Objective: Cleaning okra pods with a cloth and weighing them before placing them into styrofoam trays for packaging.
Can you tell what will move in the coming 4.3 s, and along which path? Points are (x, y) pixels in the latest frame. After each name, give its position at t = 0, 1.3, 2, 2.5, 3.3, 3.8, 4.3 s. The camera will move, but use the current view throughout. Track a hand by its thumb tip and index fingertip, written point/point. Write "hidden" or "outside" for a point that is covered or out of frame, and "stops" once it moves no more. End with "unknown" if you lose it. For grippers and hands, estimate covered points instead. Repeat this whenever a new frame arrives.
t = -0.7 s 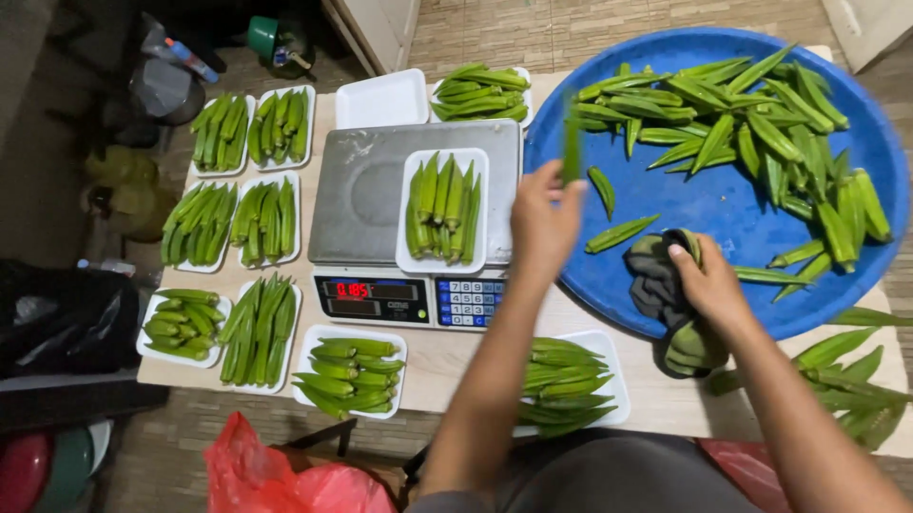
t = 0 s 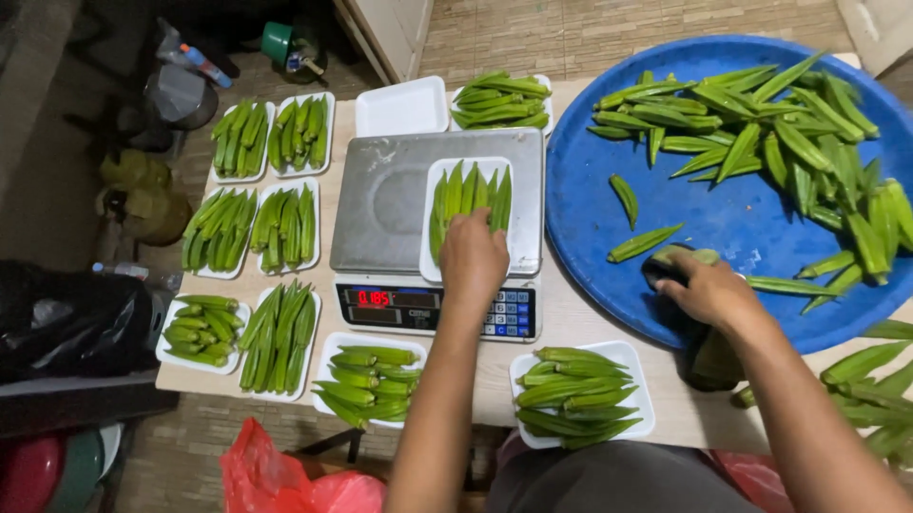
green and black cloth: (696, 313) (673, 290) (673, 290) (673, 290) (670, 293) (700, 305) (700, 305)
left hand: (497, 233)/(484, 208) (437, 261)/(428, 248) (432, 271)/(425, 260) (431, 274)/(425, 264) (526, 327)/(532, 332) (351, 311)/(348, 302) (433, 233)/(439, 223)
right hand: (659, 282)/(669, 252) (501, 204)/(515, 192) (502, 190)/(517, 180) (512, 173)/(520, 178) (657, 258)/(676, 236) (607, 272)/(605, 263) (540, 227)/(535, 230)

